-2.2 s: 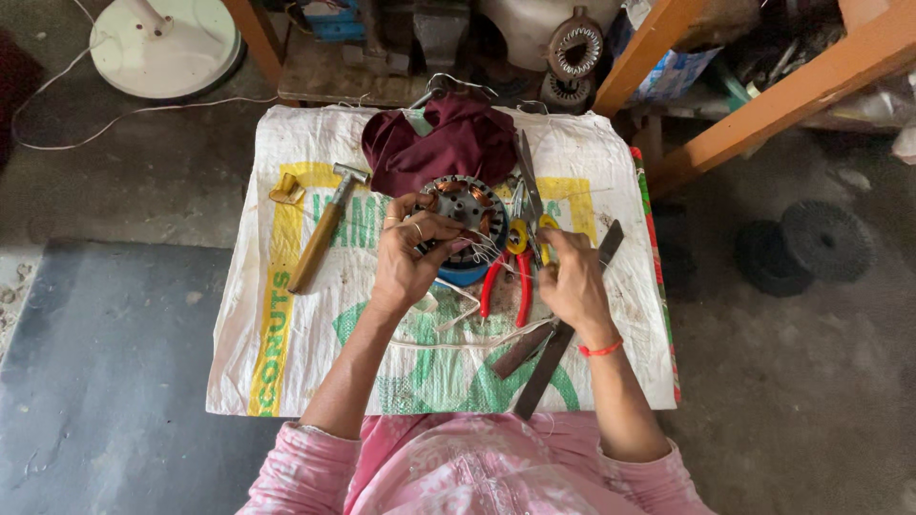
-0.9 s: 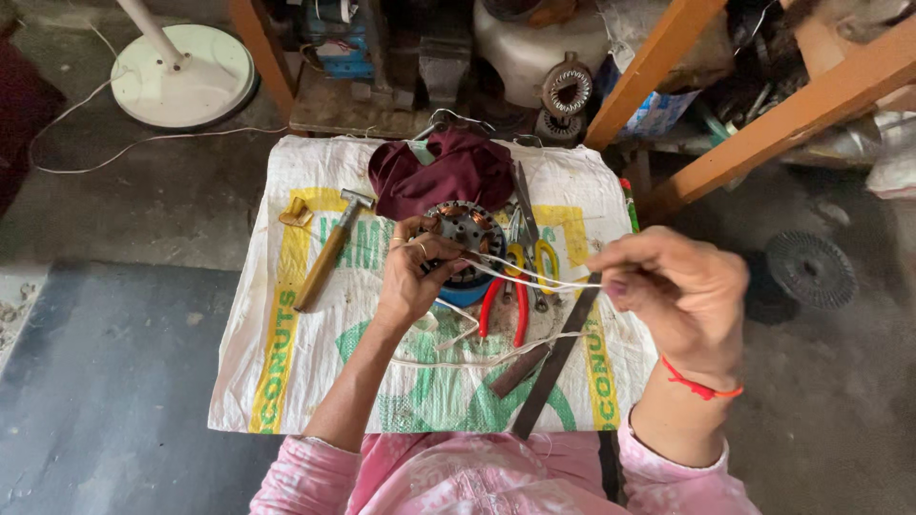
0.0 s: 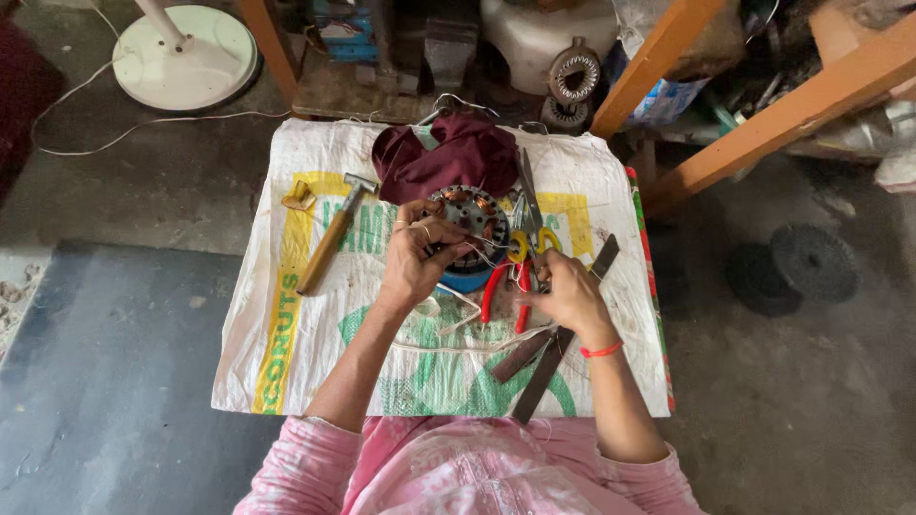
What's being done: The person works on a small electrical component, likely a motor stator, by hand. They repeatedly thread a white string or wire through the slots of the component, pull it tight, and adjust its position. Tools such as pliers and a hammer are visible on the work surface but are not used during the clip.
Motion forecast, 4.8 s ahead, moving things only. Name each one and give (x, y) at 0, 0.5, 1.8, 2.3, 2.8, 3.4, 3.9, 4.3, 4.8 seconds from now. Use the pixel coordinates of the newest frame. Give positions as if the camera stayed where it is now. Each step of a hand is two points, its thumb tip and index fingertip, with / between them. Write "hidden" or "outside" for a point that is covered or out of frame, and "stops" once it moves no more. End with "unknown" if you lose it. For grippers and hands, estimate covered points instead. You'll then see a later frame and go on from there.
thin white string: (497, 257) (499, 256) (489, 249) (494, 256) (486, 238) (499, 260) (477, 247) stops
right hand: (520, 302)/(541, 269) (527, 288)/(535, 287) (548, 256)/(540, 222) (495, 290)/(500, 291) (500, 233)/(500, 242) (545, 251)/(556, 251) (480, 258)/(492, 248) (486, 253)/(501, 251) (491, 258)/(499, 256)

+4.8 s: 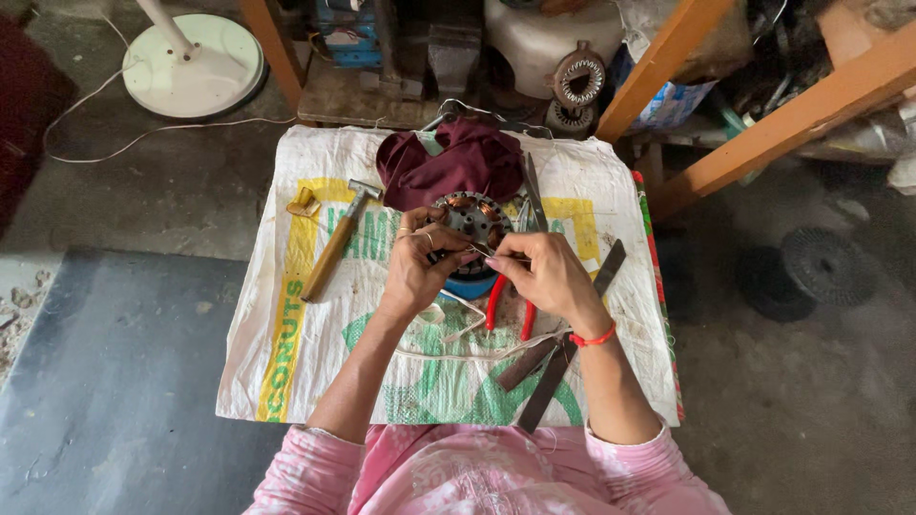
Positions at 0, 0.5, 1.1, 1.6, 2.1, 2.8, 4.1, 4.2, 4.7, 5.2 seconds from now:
thin white string: (482, 250) (479, 241) (473, 241) (481, 245) (479, 240) (480, 246) (470, 251) (452, 257) (420, 261) (413, 273)
left hand: (466, 262)/(468, 244) (468, 261)/(467, 242) (478, 261)/(473, 238) (475, 260)/(466, 247) (480, 258)/(468, 245) (474, 259)/(465, 247) (466, 246)/(465, 245) (470, 246)/(471, 245) (475, 250)/(458, 245) (463, 246)/(460, 220)
right hand: (495, 264)/(504, 262) (495, 180)/(501, 203) (468, 183)/(484, 205) (494, 207)/(506, 231) (481, 176)/(500, 197) (499, 194)/(512, 218) (398, 288)/(402, 284) (367, 315)/(380, 314) (210, 222)/(204, 213) (382, 246)/(385, 205)

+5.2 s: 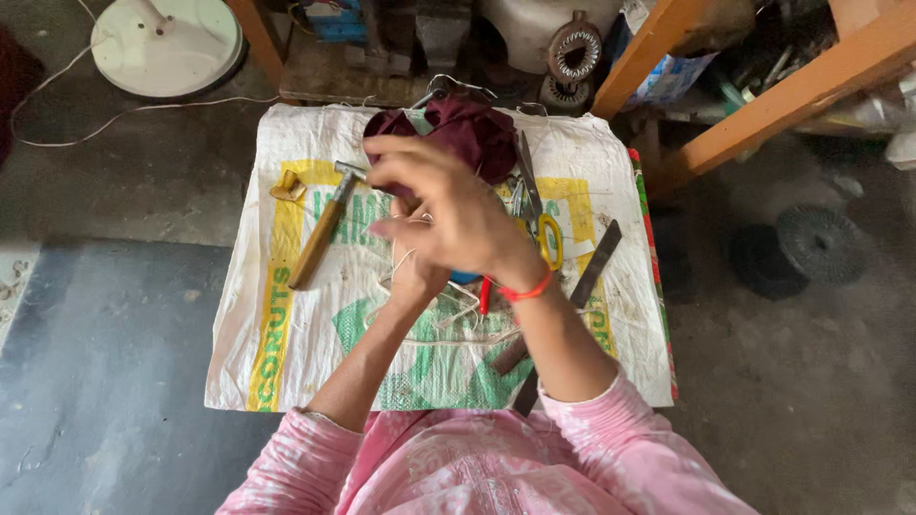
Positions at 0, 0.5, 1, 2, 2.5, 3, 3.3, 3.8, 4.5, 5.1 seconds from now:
thin white string: (405, 259) (442, 256) (479, 243) (478, 259) (460, 277) (475, 272) (448, 266) (455, 273) (455, 274) (443, 268)
left hand: (456, 230)/(453, 203) (476, 240)/(461, 231) (475, 241)/(462, 230) (477, 241)/(460, 233) (475, 236)/(461, 228) stops
right hand: (372, 232)/(375, 188) (513, 303)/(515, 300) (505, 186)/(499, 196) (576, 249)/(588, 243) (515, 259)/(526, 255) (534, 255)/(536, 246) (501, 298)/(498, 282) (482, 309)/(478, 296) (485, 291)/(480, 277) (480, 280)/(477, 264)

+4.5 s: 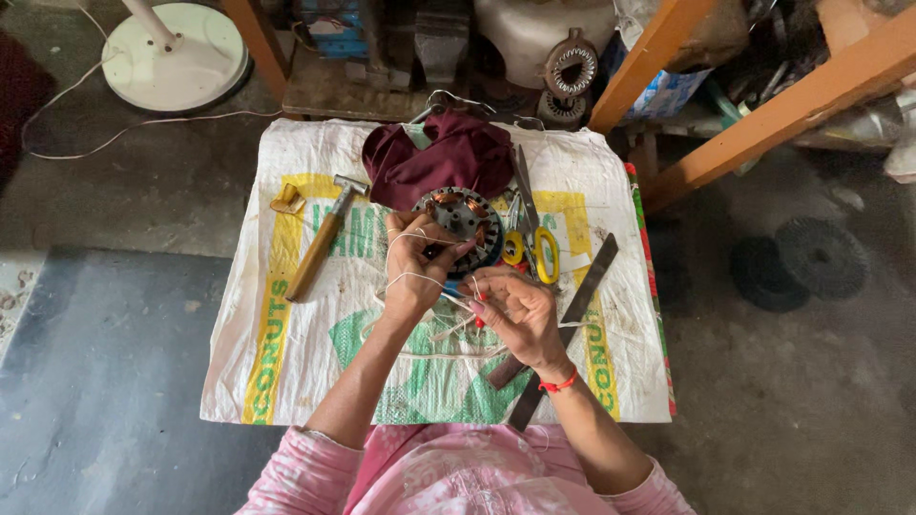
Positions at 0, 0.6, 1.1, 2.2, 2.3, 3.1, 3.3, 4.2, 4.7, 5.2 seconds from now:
thin white string: (447, 289) (435, 283) (430, 285) (436, 283) (435, 285) (527, 214) (547, 215) (453, 253) (453, 252) (434, 279)
right hand: (476, 306)/(472, 292) (471, 295)/(468, 279) (468, 280)/(473, 264) (477, 218)/(467, 210) (476, 220)/(470, 213) (721, 142)/(714, 151) (769, 162)/(774, 164) (483, 219)/(487, 223) (479, 208)/(482, 211) (449, 236)/(454, 232)

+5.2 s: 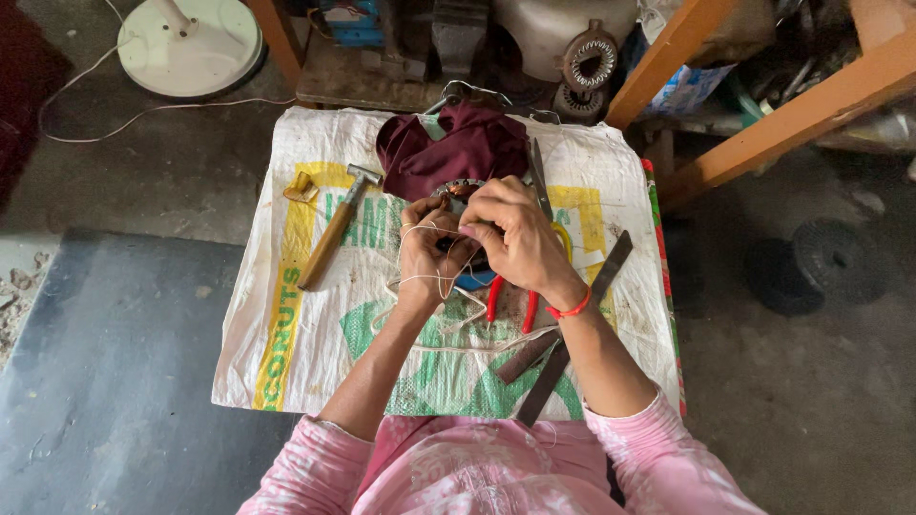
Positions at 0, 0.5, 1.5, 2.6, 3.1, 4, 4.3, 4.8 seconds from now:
thin white string: (447, 272) (433, 276) (461, 276) (536, 279) (530, 272) (583, 290) (541, 259) (522, 270)
right hand: (463, 228)/(469, 224) (448, 258)/(451, 252) (477, 288)/(479, 254) (569, 261)/(563, 242) (554, 214)/(533, 224) (727, 274)/(737, 253) (621, 261)/(616, 241) (588, 235)/(591, 219)

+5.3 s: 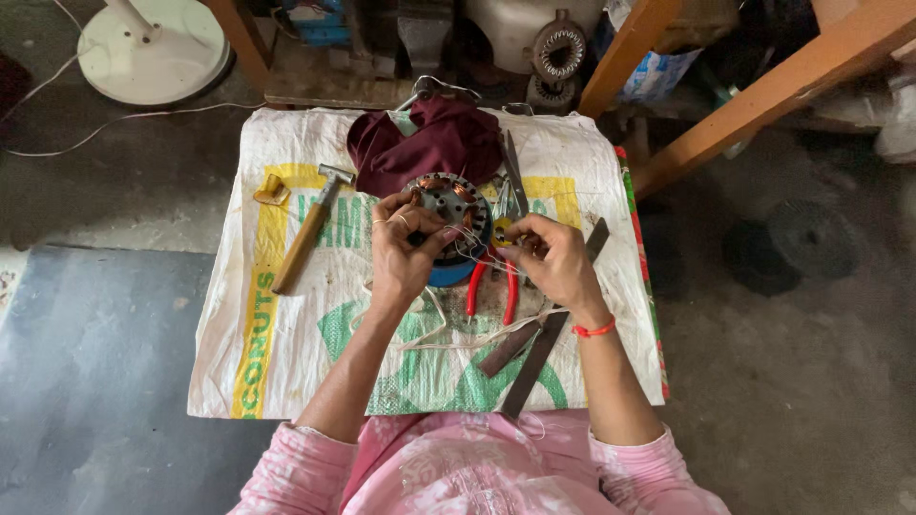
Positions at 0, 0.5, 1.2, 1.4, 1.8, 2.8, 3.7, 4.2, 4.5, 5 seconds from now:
thin white string: (484, 255) (473, 241) (471, 237) (481, 227) (545, 208) (487, 238) (518, 236) (540, 268) (496, 254) (470, 235)
right hand: (502, 251)/(510, 239) (475, 248)/(483, 229) (482, 250)/(488, 249) (509, 227)/(511, 230) (678, 161)/(675, 172) (580, 227)/(599, 193) (571, 244)/(579, 231) (640, 216)/(644, 216) (545, 258)/(556, 233) (475, 238)/(475, 223)

